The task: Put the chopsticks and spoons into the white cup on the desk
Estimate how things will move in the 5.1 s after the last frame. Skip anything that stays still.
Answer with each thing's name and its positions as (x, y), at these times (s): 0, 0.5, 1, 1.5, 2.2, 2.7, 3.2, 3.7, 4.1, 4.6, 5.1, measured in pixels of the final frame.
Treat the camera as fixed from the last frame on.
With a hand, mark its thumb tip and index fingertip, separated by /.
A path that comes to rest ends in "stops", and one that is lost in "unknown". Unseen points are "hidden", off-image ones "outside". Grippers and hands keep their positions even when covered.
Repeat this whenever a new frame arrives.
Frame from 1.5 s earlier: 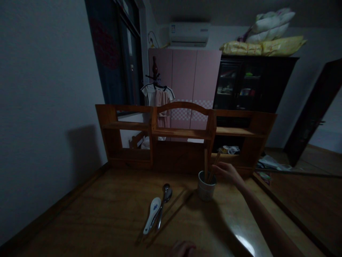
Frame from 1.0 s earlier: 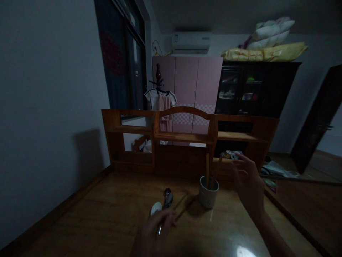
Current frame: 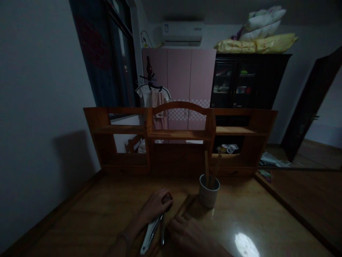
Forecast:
pair of dark wooden chopsticks: (181, 213) (183, 223) (222, 216) (229, 231) (215, 219) (229, 219) (277, 249) (235, 230) (223, 224) (227, 230) (227, 234)
left hand: (172, 201)/(172, 200) (174, 210)/(172, 202) (174, 205)/(172, 202) outside/(235, 246) outside (221, 252)/(226, 254) (200, 217)/(212, 227) outside outside outside outside
right hand: (173, 239)/(171, 234) (174, 253)/(173, 253) (214, 219)/(209, 216) (221, 236)/(216, 225) (210, 229)/(208, 217) (238, 243)/(219, 218) outside/(265, 240) (229, 237)/(228, 239) (219, 234)/(219, 236) (221, 242)/(221, 244) (222, 245)/(224, 253)

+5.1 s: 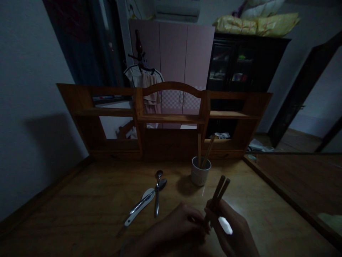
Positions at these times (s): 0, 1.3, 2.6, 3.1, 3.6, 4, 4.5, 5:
pair of dark wooden chopsticks: (215, 203) (210, 197) (219, 199) (222, 197) (241, 145) (216, 157) stops
left hand: (209, 235)/(212, 232) (208, 230)/(210, 229) (209, 235)/(211, 227) (210, 233)/(211, 226) (209, 230)/(212, 215) (207, 227)/(211, 229) (206, 224)/(210, 230) (207, 224)/(210, 231)
right hand: (210, 212)/(212, 219) (207, 205)/(208, 210) (217, 202)/(215, 201) (223, 199)/(221, 199) (242, 140)/(240, 146) (215, 154)/(217, 161) (213, 157)/(214, 163) (213, 155)/(214, 162)

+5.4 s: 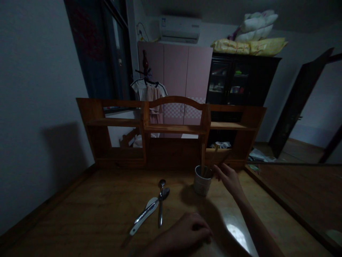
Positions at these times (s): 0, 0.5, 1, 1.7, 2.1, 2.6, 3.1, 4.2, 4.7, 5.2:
round metal spoon: (161, 202) (161, 202) (161, 202) (161, 202) (161, 202) (161, 202) (161, 202) (161, 202) (161, 204) (167, 188)
left hand: (210, 234)/(214, 241) (210, 233)/(214, 241) (210, 233)/(214, 240) (210, 234)/(213, 241) (209, 235)/(214, 241) (210, 236)/(215, 241) (211, 236)/(214, 241) (199, 203)/(192, 222) (167, 183)/(164, 180) (176, 171)/(173, 166)
right hand: (215, 166)/(216, 172) (214, 165)/(215, 170) (213, 166)/(216, 172) (209, 163)/(211, 163) stops

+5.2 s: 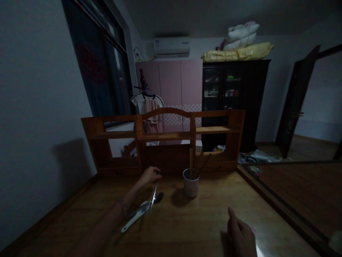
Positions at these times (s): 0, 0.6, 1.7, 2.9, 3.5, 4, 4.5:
round metal spoon: (155, 191) (183, 152) (187, 161) hidden (187, 170) stops
oval metal spoon: (146, 206) (146, 206) (146, 206) (146, 206) (146, 206) (158, 187) (180, 157)
left hand: (164, 175)/(163, 171) (185, 143)/(181, 138) (187, 146)/(187, 152) unknown
right hand: (229, 211)/(231, 233) (231, 212)/(227, 226) (230, 210)/(231, 232) (229, 210)/(229, 229) (229, 211)/(232, 233) stops

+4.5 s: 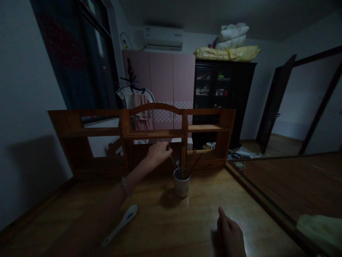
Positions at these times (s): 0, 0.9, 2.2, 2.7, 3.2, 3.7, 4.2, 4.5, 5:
oval metal spoon: (171, 156) (178, 172) (178, 176) (178, 176) (178, 176) hidden hidden hidden hidden
white ceramic spoon: (121, 224) hidden (121, 225) (150, 220) (157, 204) (157, 196) (160, 196) (159, 196) (157, 198)
left hand: (170, 148)/(168, 150) (177, 166)/(173, 168) (124, 217)/(126, 209) (151, 195)/(146, 196) (154, 198)/(155, 196) (155, 190)/(156, 188) (157, 192)/(159, 190) (158, 195)/(159, 193) (158, 195)/(159, 195)

